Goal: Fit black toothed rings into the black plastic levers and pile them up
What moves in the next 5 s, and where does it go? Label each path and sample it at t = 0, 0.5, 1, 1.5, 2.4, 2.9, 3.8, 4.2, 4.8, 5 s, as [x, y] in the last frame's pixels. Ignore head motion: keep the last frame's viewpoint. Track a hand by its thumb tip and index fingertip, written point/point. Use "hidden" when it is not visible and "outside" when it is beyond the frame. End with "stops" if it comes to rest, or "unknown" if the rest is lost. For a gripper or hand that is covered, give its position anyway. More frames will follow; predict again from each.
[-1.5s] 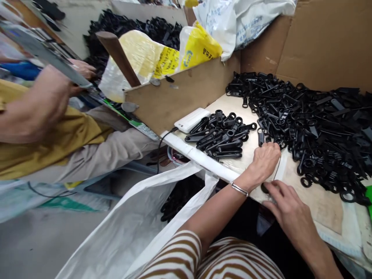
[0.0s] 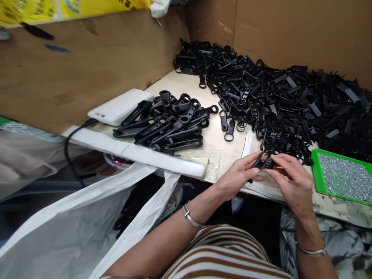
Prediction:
black plastic lever: [257, 164] [260, 166] [263, 170] [256, 177] hidden hidden hidden hidden hidden hidden
black toothed ring: [269, 163] [269, 160] [269, 166] [259, 175] hidden hidden hidden hidden hidden hidden
black plastic lever: [231, 129] [231, 129] [231, 129] [231, 129] [231, 126] [240, 152] [254, 161] [258, 167] [258, 171] [254, 168]
black toothed ring: hidden hidden hidden hidden [278, 167] [288, 171] [282, 178] [266, 159] [265, 168] [259, 165]
left hand: [266, 172]/[268, 152] [269, 173]/[274, 156] [267, 179]/[273, 165] [257, 183]/[265, 177] [232, 142]/[237, 145] [238, 149]/[240, 152] [260, 172]/[262, 153] [266, 178]/[270, 155] [265, 177]/[271, 167] [256, 171]/[262, 160]
right hand: [272, 168]/[271, 157] [270, 166]/[270, 156] [270, 173]/[268, 164] [261, 176]/[251, 174] [274, 171]/[274, 163] [288, 175]/[287, 167] [281, 179]/[279, 172] [268, 165]/[265, 156] [270, 175]/[266, 165] [259, 167]/[251, 172]

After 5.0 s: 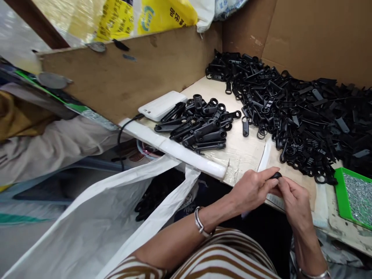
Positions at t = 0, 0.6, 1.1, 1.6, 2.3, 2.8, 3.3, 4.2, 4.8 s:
black plastic lever: [245, 127] [246, 129] [284, 171] [287, 185] [273, 187] [281, 186] [282, 187] [273, 179] [198, 119]
black toothed ring: hidden hidden hidden [308, 172] [298, 190] [299, 189] [287, 182] [276, 178] hidden
left hand: [276, 181]/[282, 171] [222, 132]/[229, 125] [268, 161]/[264, 147] [290, 184]/[284, 171] [288, 192]/[283, 176] [289, 196]/[288, 178] [294, 201]/[297, 182] [270, 181]/[276, 172] [202, 114]/[208, 108]
right hand: [278, 178]/[268, 181] [247, 140]/[243, 140] [280, 187]/[271, 182] [307, 174]/[307, 166] [301, 198]/[298, 186] [299, 196]/[296, 184] [287, 188]/[286, 178] [278, 180]/[268, 174] [302, 167]/[303, 163]

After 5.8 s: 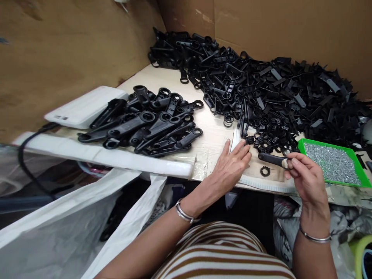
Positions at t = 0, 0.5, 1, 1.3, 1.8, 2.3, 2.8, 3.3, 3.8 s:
black plastic lever: [273, 160] [253, 167] [251, 169] [252, 170] [252, 170] [252, 173] [237, 161] hidden hidden
black toothed ring: [265, 171] [265, 171] [265, 171] [276, 165] [258, 163] [255, 170] [235, 158] hidden hidden
black plastic lever: [248, 143] [245, 148] [245, 148] [245, 148] [245, 148] [245, 148] [245, 148] [246, 150] [242, 150]
left hand: [246, 163]/[251, 157] [261, 176]/[263, 171] [258, 179]/[259, 160] [259, 182]/[260, 160] [261, 183]/[264, 159] [257, 179]/[264, 169] [229, 169]/[236, 155] [150, 116]/[147, 103] [243, 173]/[249, 169]
right hand: [291, 160]/[287, 157] [269, 167]/[266, 158] [281, 161]/[276, 158] [276, 166]/[271, 161] [260, 169]/[258, 160] [263, 175]/[259, 165] [247, 164]/[242, 156] [247, 165]/[244, 165] [246, 149]/[242, 144]

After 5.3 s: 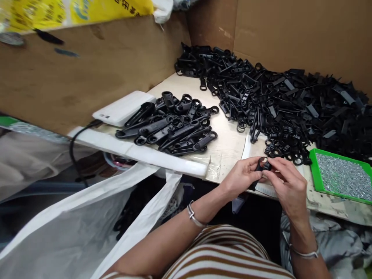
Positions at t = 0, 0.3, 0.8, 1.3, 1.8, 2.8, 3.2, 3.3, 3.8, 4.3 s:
black plastic lever: [258, 168] [261, 169] [264, 183] [183, 119] [151, 126] stops
black toothed ring: [266, 165] [266, 163] [269, 180] [185, 118] hidden hidden hidden hidden hidden hidden
black plastic lever: hidden hidden hidden hidden hidden [274, 159] [265, 166] [260, 167] [261, 168] [264, 171]
black toothed ring: hidden hidden hidden [273, 156] [269, 165] [284, 169] [262, 182] [254, 186] [272, 167] [270, 165]
left hand: [270, 176]/[272, 162] [267, 179]/[275, 166] [269, 187]/[273, 175] [186, 127]/[184, 111] [240, 134]/[237, 138] [257, 159]/[252, 164] [262, 158]/[264, 165] [265, 160]/[264, 160] [270, 175]/[269, 156] [269, 179]/[275, 161]
right hand: [269, 170]/[267, 161] [267, 167]/[265, 159] [270, 180]/[262, 176] [273, 159]/[272, 152] [268, 169]/[265, 168] [286, 171]/[284, 163] [263, 187]/[262, 178] [256, 191]/[254, 181] [270, 173]/[273, 164] [269, 169]/[269, 161]

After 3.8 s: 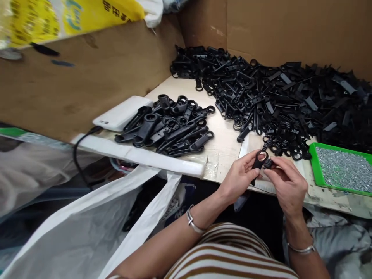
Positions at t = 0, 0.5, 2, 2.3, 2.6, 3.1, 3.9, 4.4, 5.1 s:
black plastic lever: hidden hidden [247, 152] [245, 157] [244, 163] [248, 161] [251, 168] [237, 149] hidden
black toothed ring: hidden hidden hidden hidden [266, 144] [256, 156] [256, 167] hidden hidden
left hand: [267, 172]/[266, 152] [266, 175]/[272, 156] [197, 124]/[202, 128] [254, 156]/[253, 151] [253, 163]/[251, 153] [258, 167]/[260, 150] [256, 172]/[262, 163] [225, 157]/[237, 144] [169, 111]/[175, 99]
right hand: [267, 169]/[269, 160] [266, 166]/[265, 157] [251, 171]/[238, 163] [259, 169]/[251, 160] [267, 149]/[263, 142] [258, 160]/[254, 149] [259, 175]/[256, 160] [253, 156]/[249, 149] [275, 130]/[270, 131]

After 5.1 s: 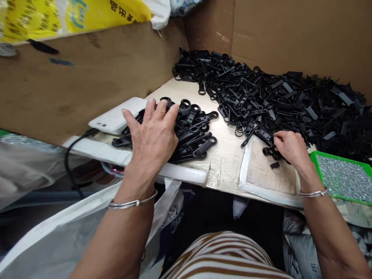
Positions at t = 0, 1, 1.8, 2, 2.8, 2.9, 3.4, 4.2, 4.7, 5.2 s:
black plastic lever: hidden [254, 174] [258, 175] [259, 176] [157, 107] hidden hidden hidden hidden hidden
black toothed ring: [275, 165] [276, 171] [263, 170] [264, 174] hidden hidden hidden hidden hidden hidden
black plastic lever: [248, 137] [248, 137] [248, 137] [248, 137] [246, 141] [246, 142] [269, 166] [267, 183] [256, 165] [263, 164]
black toothed ring: hidden hidden hidden hidden hidden hidden hidden hidden [269, 152] [271, 159]
left hand: [175, 117]/[181, 105] [262, 181]/[264, 166] [262, 186]/[269, 168] [263, 184]/[269, 174] [162, 113]/[166, 102] [165, 111]/[172, 107] [266, 169]/[269, 159] [275, 191]/[278, 183] [256, 170]/[260, 163] [269, 173]/[274, 156]
right hand: [278, 138]/[273, 138] [274, 175]/[271, 175] [261, 175]/[262, 169] [268, 179]/[265, 171] [249, 143]/[241, 140] [252, 141]/[244, 140] [273, 162]/[271, 157] [276, 170]/[269, 166] [268, 155]/[264, 151] [271, 166]/[270, 157]

